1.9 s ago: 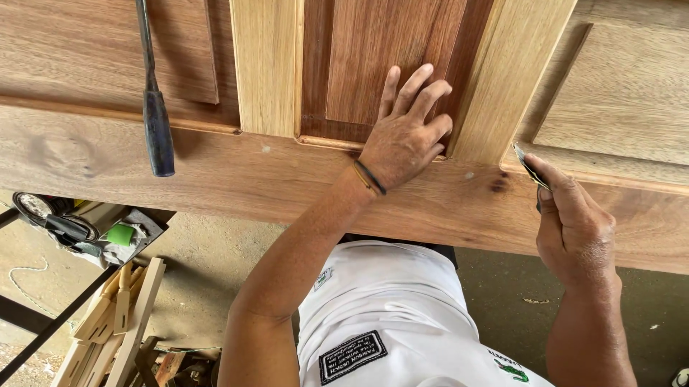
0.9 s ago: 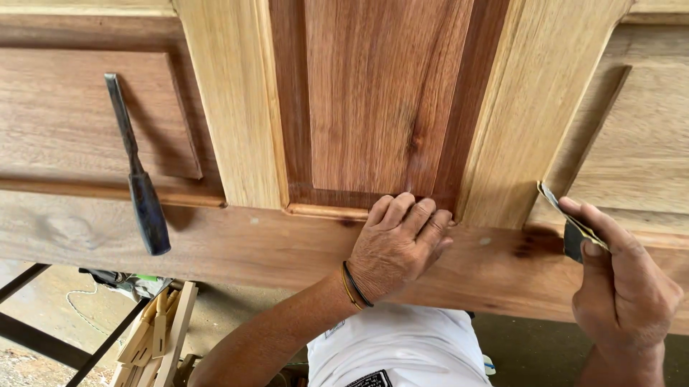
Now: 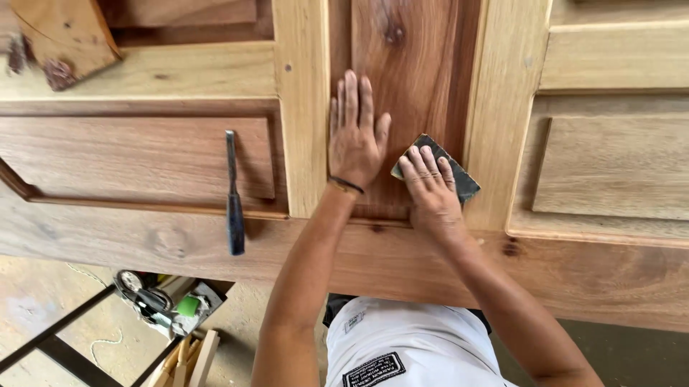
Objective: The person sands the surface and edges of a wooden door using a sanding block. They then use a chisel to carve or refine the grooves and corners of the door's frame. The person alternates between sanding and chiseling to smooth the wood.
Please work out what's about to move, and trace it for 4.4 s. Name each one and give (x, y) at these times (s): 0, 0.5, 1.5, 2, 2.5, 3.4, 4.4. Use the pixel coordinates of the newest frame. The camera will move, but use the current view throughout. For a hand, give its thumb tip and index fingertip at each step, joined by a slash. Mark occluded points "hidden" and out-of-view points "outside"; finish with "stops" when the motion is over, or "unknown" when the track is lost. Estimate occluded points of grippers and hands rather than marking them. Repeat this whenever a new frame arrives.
dark folded sandpaper pad: (439, 170) outside (377, 153) (347, 84) outside (278, 117) (305, 5)
blue-handled chisel: (234, 196) (234, 196) (160, 206) (57, 129) (61, 125) (15, 77) outside
orange wooden board with putty: (67, 37) (67, 37) (67, 37) (67, 37) (67, 37) (67, 37) (77, 28)
left hand: (389, 115)/(367, 80) (312, 191)/(308, 171) (181, 213)/(177, 216) (87, 138)/(80, 142) (84, 134)/(79, 139) (34, 80)/(29, 91) (32, 13)/(16, 14)
right hand: (424, 186)/(408, 157) (385, 5)/outside (360, 170)/(343, 143) (324, 85)/(315, 56) outside (271, 112)/(257, 90) (284, 17)/outside

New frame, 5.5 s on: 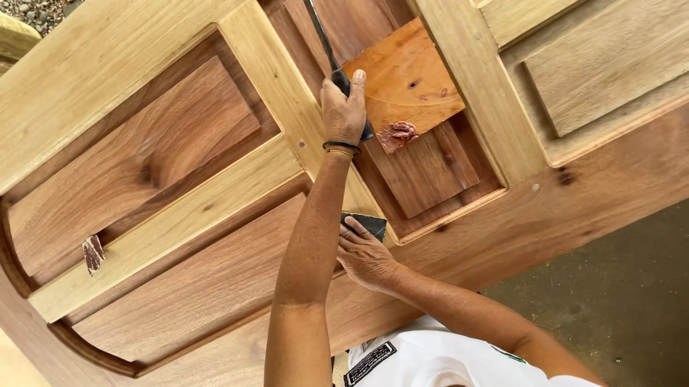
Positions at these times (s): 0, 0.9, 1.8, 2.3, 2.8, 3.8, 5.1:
dark folded sandpaper pad: (365, 226) (348, 237) (325, 199) (228, 250) (166, 286) (132, 346) (247, 340)
blue-handled chisel: (335, 69) (389, 90) (389, 90) (389, 90) hidden hidden hidden
orange wooden board with putty: (405, 86) (420, 103) stops
small reddish folded sandpaper piece: (94, 254) (94, 254) (67, 300) (86, 384) outside outside outside
left hand: (361, 72)/(350, 88) (201, 163)/(173, 160) (70, 300)/(57, 298) (89, 384)/(80, 381) outside outside outside
right hand: (340, 253)/(323, 240) (338, 257)/(318, 242) (298, 199)/(295, 178) (215, 274)/(201, 254) (163, 303)/(137, 297) (134, 362)/(112, 352) (256, 349)/(238, 340)

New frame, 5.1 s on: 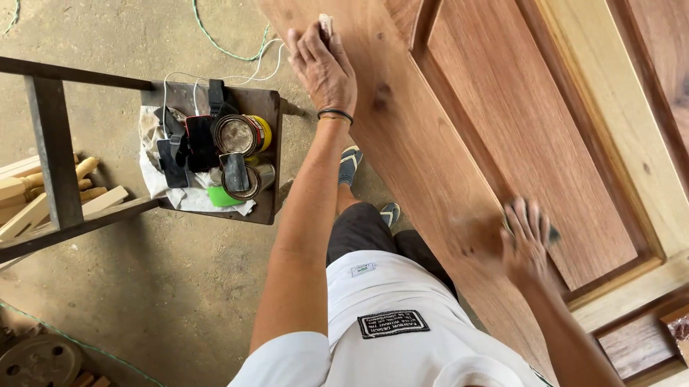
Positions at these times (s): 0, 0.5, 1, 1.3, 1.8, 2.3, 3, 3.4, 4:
dark folded sandpaper pad: (532, 227) (499, 159) (459, 73) (565, 257) (471, 134) (508, 272) outside (476, 256) outside
small reddish folded sandpaper piece: (325, 26) (323, 29) (324, 27) (327, 24) (322, 22) (310, 36) (301, 50) (293, 42) (265, 91)
left hand: (335, 36)/(318, 22) (333, 41)/(317, 27) (332, 38)/(314, 25) (335, 32)/(318, 20) (330, 31)/(312, 17) (321, 46)/(295, 35) (308, 54)/(297, 50) (298, 52)/(290, 41) (267, 95)/(269, 86)
right hand: (504, 227)/(507, 204) (472, 167)/(474, 143) (430, 90)/(433, 66) (539, 258)/(544, 240) (429, 144)/(441, 115) (474, 272)/(493, 247) outside (457, 249)/(459, 232) (280, 23)/outside

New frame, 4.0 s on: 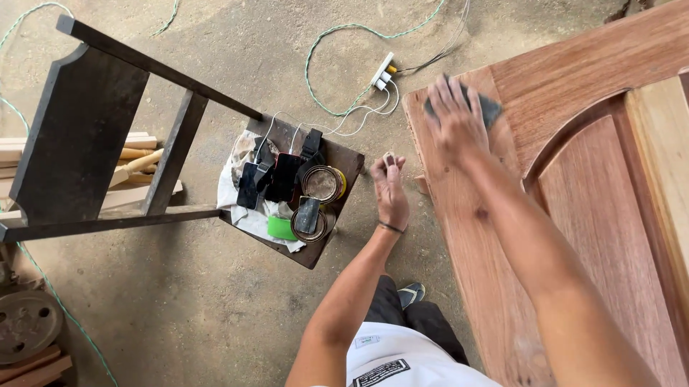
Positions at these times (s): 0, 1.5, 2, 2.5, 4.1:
dark folded sandpaper pad: (467, 105) outside (553, 337) outside outside
small reddish folded sandpaper piece: (390, 162) (506, 234) hidden hidden (509, 233)
left hand: (392, 167)/(394, 158) (511, 243)/(495, 229) (507, 246)/(493, 225) (473, 228)/(467, 223) (523, 241)/(502, 220)
right hand: (426, 117)/(430, 89) outside (518, 330)/(538, 309) outside outside

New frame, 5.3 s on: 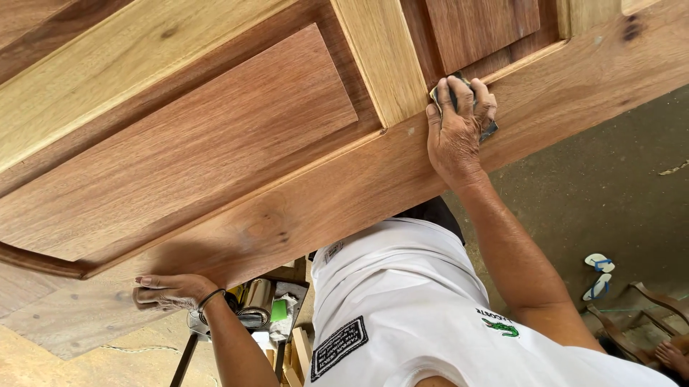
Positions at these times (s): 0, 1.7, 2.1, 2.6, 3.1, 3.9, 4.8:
dark folded sandpaper pad: (463, 105) (457, 145) (659, 48) (675, 62) (588, 100) outside outside
small reddish folded sandpaper piece: (144, 284) hidden hidden (203, 180) (451, 89) (598, 30) outside
left hand: (145, 281)/(132, 288) (142, 276)/(146, 280) (148, 275)/(141, 279) (213, 178)/(204, 175) (461, 87)/(449, 81) (611, 32)/(591, 28) outside
right hand: (430, 107)/(439, 84) (428, 151)/(438, 117) (619, 30)/(654, 3) (639, 52)/(668, 14) (553, 108)/(577, 67) (687, 50)/outside outside

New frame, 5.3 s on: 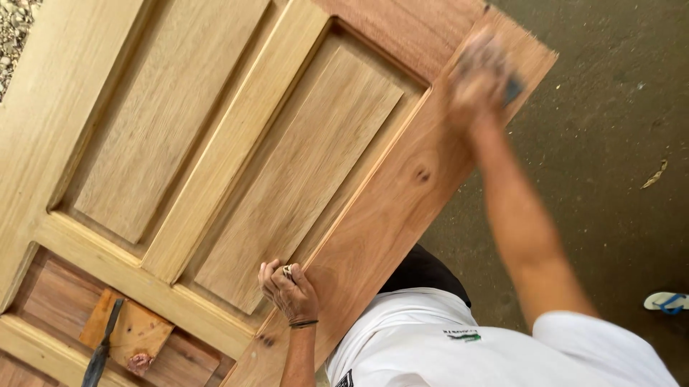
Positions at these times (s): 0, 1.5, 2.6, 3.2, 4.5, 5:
dark folded sandpaper pad: (495, 80) (469, 142) (412, 97) (351, 60) (304, 121) (259, 191)
small reddish folded sandpaper piece: (289, 272) (289, 269) (291, 266) (290, 263) (288, 266) (267, 290)
left hand: (292, 267)/(287, 267) (296, 260)/(286, 263) (298, 256)/(289, 263) (293, 255)/(286, 259) (290, 260)/(281, 264) (270, 286)/(267, 285)
right hand: (457, 67)/(481, 32) (444, 149)/(446, 120) (392, 111)/(391, 88) (354, 70)/(340, 41) (299, 137)/(281, 123) (241, 210)/(239, 209)

